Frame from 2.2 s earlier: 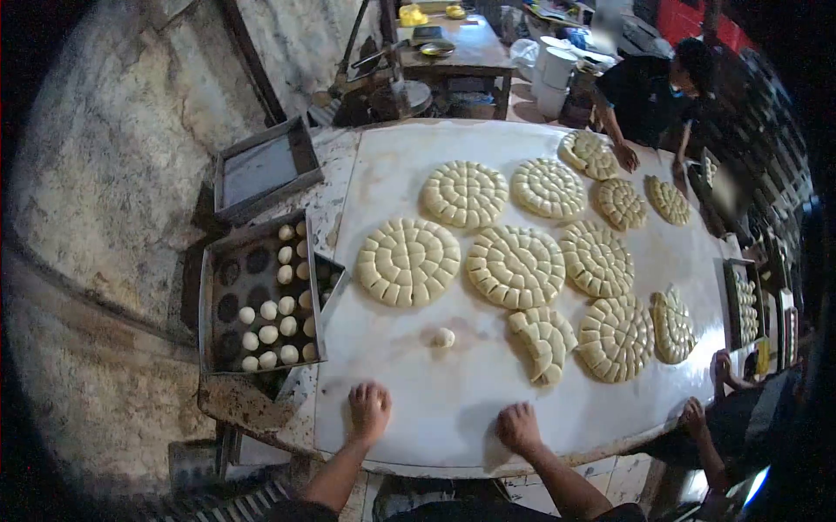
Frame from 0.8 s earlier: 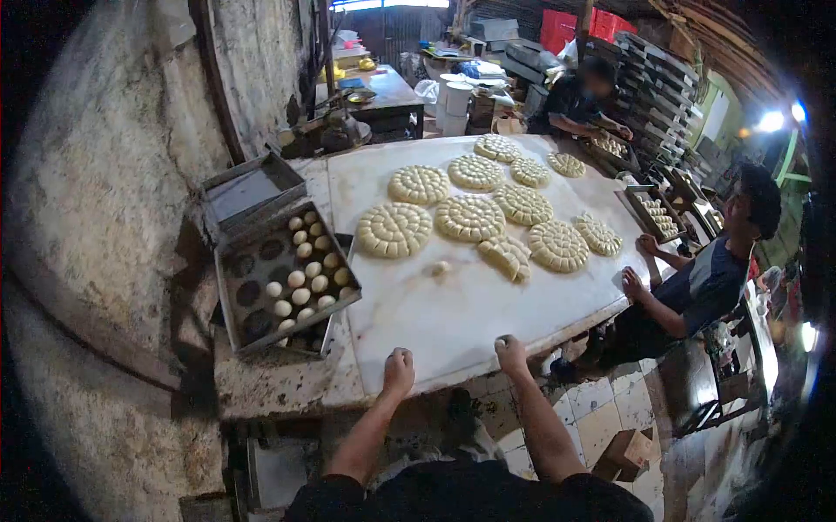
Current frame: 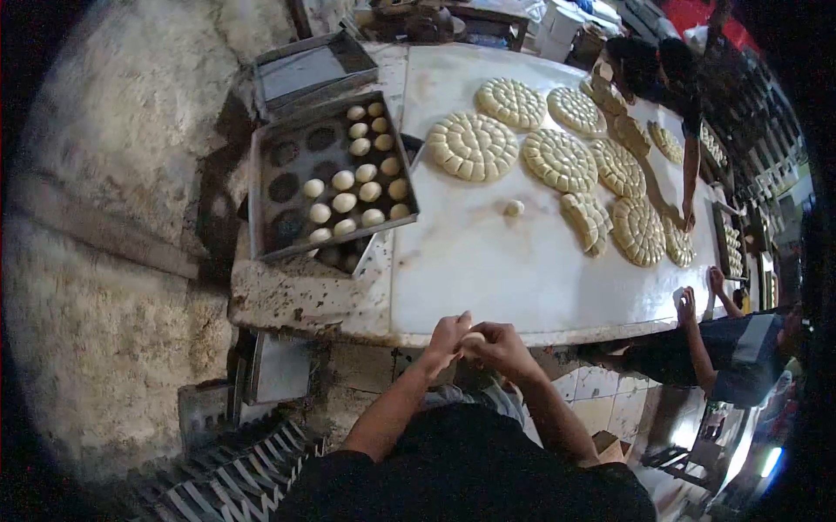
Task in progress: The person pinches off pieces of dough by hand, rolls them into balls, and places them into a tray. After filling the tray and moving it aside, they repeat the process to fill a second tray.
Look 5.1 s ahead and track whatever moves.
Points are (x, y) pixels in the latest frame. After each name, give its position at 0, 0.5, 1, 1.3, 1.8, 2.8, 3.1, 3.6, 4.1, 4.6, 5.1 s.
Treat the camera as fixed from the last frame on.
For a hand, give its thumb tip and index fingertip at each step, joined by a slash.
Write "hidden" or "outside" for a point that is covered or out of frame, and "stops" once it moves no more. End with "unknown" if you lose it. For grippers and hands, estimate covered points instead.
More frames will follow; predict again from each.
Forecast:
dough ball: (465, 307) (485, 296) (485, 296) (485, 296) (485, 296) (509, 293) (481, 257) (500, 261) (488, 287) (482, 282) (482, 282)
dough ball: (472, 341) (573, 259) (551, 214) (531, 254) (483, 384) (533, 303) (568, 263) (547, 271) (555, 294) (537, 311) (528, 296)
small dough lump: (515, 207) (515, 207) (519, 222) (510, 256) (478, 353) (486, 209) (486, 209) (486, 209) (486, 209) (489, 209) hidden
left hand: (468, 311)/(469, 331) (523, 226)/(516, 202) (520, 200)/(527, 213) (511, 222)/(509, 255) (475, 326)/(477, 333) (516, 284)/(513, 280) (495, 257)/(492, 255) (506, 261)/(504, 260) (501, 281)/(498, 271) (495, 215)/(493, 205) (529, 278)/(525, 277)
right hand: (470, 346)/(467, 342) (572, 252)/(566, 254) (551, 212)/(548, 208) (531, 245)/(535, 230) (477, 393)/(480, 389) (526, 301)/(529, 290) (556, 267)/(558, 256) (542, 274)/(543, 265) (543, 289)/(546, 279) (549, 292)/(537, 296) (520, 296)/(533, 276)

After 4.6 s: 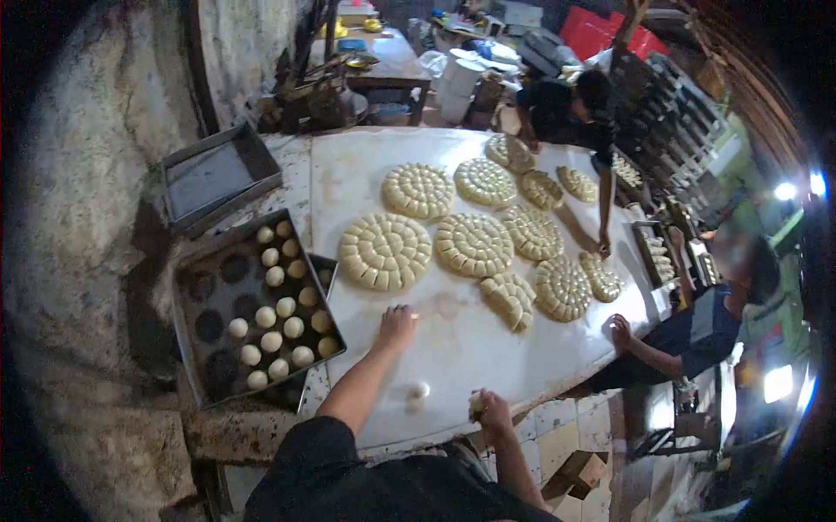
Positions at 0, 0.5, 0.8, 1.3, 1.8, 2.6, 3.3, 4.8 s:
dough ball: (419, 390) (419, 390) (419, 390) (448, 365) (408, 391) (401, 407) (412, 407) (252, 292)
dough ball: (477, 405) (461, 397) (476, 410) (534, 447) (491, 403) (481, 395) (499, 373) (232, 306)
left hand: (418, 321)/(414, 310) (463, 386)/(458, 382) (483, 404)/(469, 407) (478, 365)/(476, 364) (432, 392)/(429, 382) (421, 395)/(420, 390) (427, 404)/(424, 397) (257, 322)/(245, 306)
right hand: (484, 386)/(474, 391) (458, 405)/(466, 384) (488, 420)/(488, 406) (558, 450)/(543, 455) (478, 388)/(484, 384) (473, 388)/(475, 381) (501, 369)/(505, 360) (508, 332)/(509, 325)

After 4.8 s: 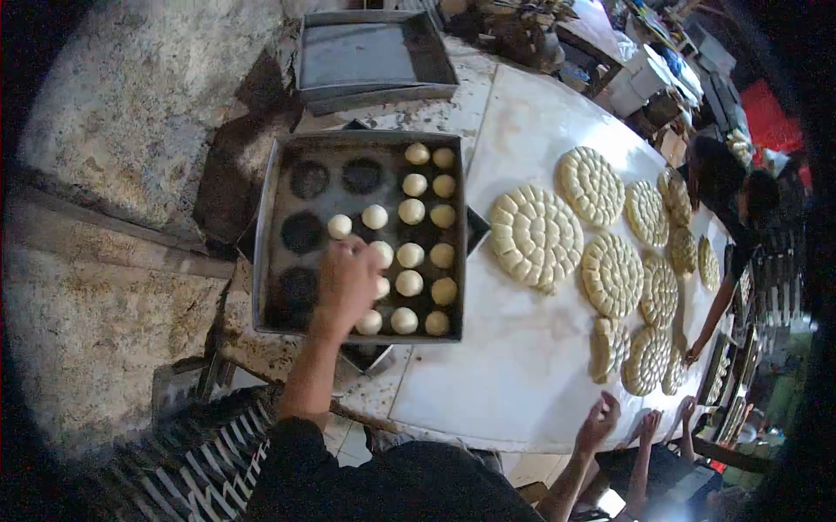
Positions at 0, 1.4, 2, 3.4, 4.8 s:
dough ball: hidden hidden hidden (613, 449) (504, 413)
dough ball: hidden hidden (542, 425) (612, 447) (531, 411)
left hand: (370, 262)/(361, 236) (549, 415)/(553, 403) (384, 449)/(385, 439) (625, 444)/(617, 423) (516, 403)/(512, 399)
right hand: (601, 396)/(605, 389) (630, 350)/(627, 352) (561, 432)/(557, 426) (624, 459)/(625, 447) (543, 409)/(550, 399)

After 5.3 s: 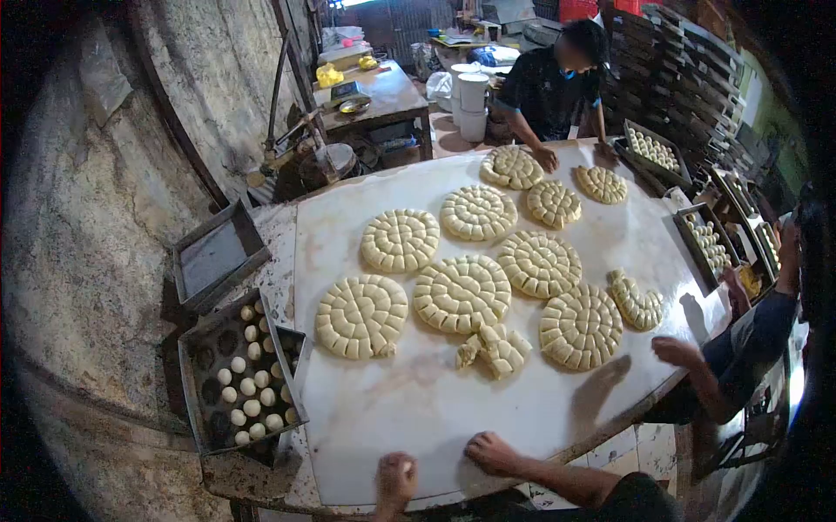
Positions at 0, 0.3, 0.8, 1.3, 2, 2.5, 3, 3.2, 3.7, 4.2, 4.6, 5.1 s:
dough ball: (404, 468) (398, 441) (392, 463) (369, 474) (220, 349) (235, 339) stops
dough ball: (485, 449) (450, 435) (468, 451) (468, 444) (229, 353) (220, 355) stops
dough ball: hidden hidden hidden hidden hidden hidden hidden hidden (439, 399) (369, 475) (377, 447) (408, 445)
dough ball: hidden hidden hidden hidden hidden hidden hidden hidden (485, 344) (448, 476) (449, 445) (442, 434)
left hand: (413, 455)/(410, 455) (405, 431)/(398, 429) (403, 450)/(396, 449) (380, 470)/(378, 462) (227, 354)/(219, 345) (229, 381)/(218, 369) (415, 444)/(416, 430) (453, 419)/(445, 399) (448, 395)/(440, 389) (373, 481)/(362, 469) (393, 450)/(380, 441) (416, 434)/(409, 429)
right hand: (470, 447)/(469, 438) (444, 436)/(440, 428) (450, 449)/(449, 446) (448, 446)/(446, 438) (209, 361)/(207, 344) (313, 406)/(303, 394) (493, 434)/(501, 425) (512, 396)/(514, 389) (490, 344)/(491, 330) (437, 474)/(448, 471) (427, 452)/(436, 441) (438, 437)/(437, 427)

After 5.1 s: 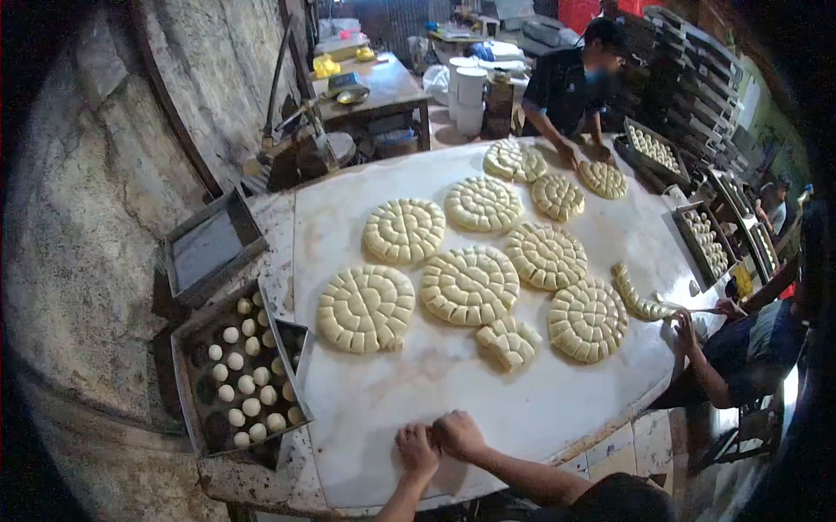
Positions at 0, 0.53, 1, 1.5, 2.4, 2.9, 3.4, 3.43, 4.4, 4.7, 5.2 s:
dough ball: (417, 442) (418, 437) (416, 442) (418, 457) (390, 463) (379, 478) (379, 478) (379, 478) (366, 448) (392, 479) (382, 454)
dough ball: (451, 429) (465, 432) (478, 424) (492, 428) stops
dough ball: hidden hidden hidden (537, 384) (565, 475) (561, 407) (555, 427) (547, 436) (554, 439) (530, 457) (563, 424)
dough strip: hidden hidden hidden hidden hidden (491, 348) (468, 456) (459, 468) hidden hidden hidden
left hand: (426, 430)/(419, 426) (423, 424)/(422, 421) (430, 427)/(425, 426) (431, 448)/(428, 447) (421, 461)/(409, 447) (511, 342)/(484, 342) (468, 452)/(471, 453) (459, 464)/(463, 464) (384, 443)/(381, 441) (402, 467)/(398, 464) (393, 442)/(391, 440)
right hand: (448, 433)/(447, 423) (456, 432)/(453, 426) (468, 425)/(467, 416) (530, 381)/(532, 376) (563, 458)/(563, 454) (544, 407)/(548, 401) (539, 421)/(542, 415) (532, 428)/(536, 421) (536, 424)/(540, 420) (518, 450)/(519, 438) (539, 435)/(540, 420)

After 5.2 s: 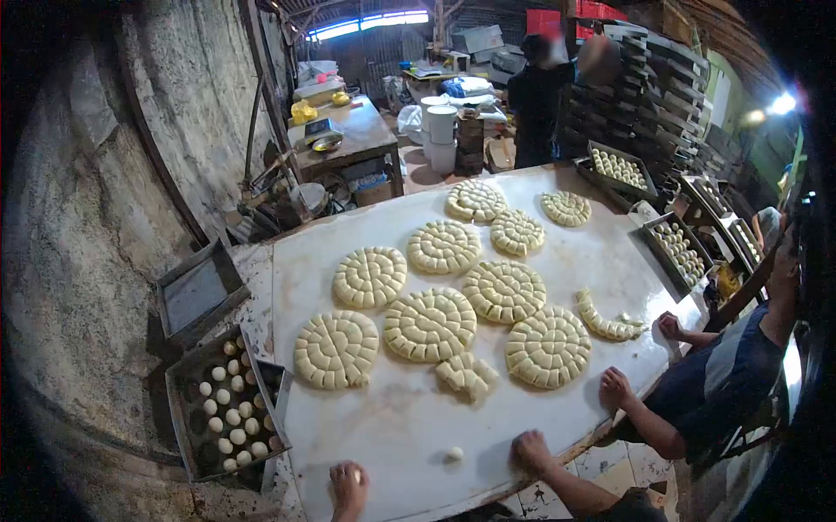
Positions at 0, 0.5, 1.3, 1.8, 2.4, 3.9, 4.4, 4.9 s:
dough ball: (354, 478) (373, 484) (198, 370) (215, 359) stops
dough ball: (528, 448) (523, 432) (263, 389) (201, 367) hidden (203, 369) stops
dough piece: hidden hidden hidden hidden (477, 513) (452, 520) outside (521, 439)
left hand: (365, 468)/(362, 466) (380, 483)/(376, 476) (203, 365)/(198, 362) (200, 368)/(195, 362) (246, 398)/(249, 388) outside/(451, 509) outside (385, 445)/(377, 440)
right hand: (507, 458)/(507, 445) (507, 432)/(510, 427) (250, 387)/(259, 377) (235, 389)/(225, 374) (471, 509)/(500, 499) (459, 517)/(468, 507) outside (504, 439)/(507, 429)

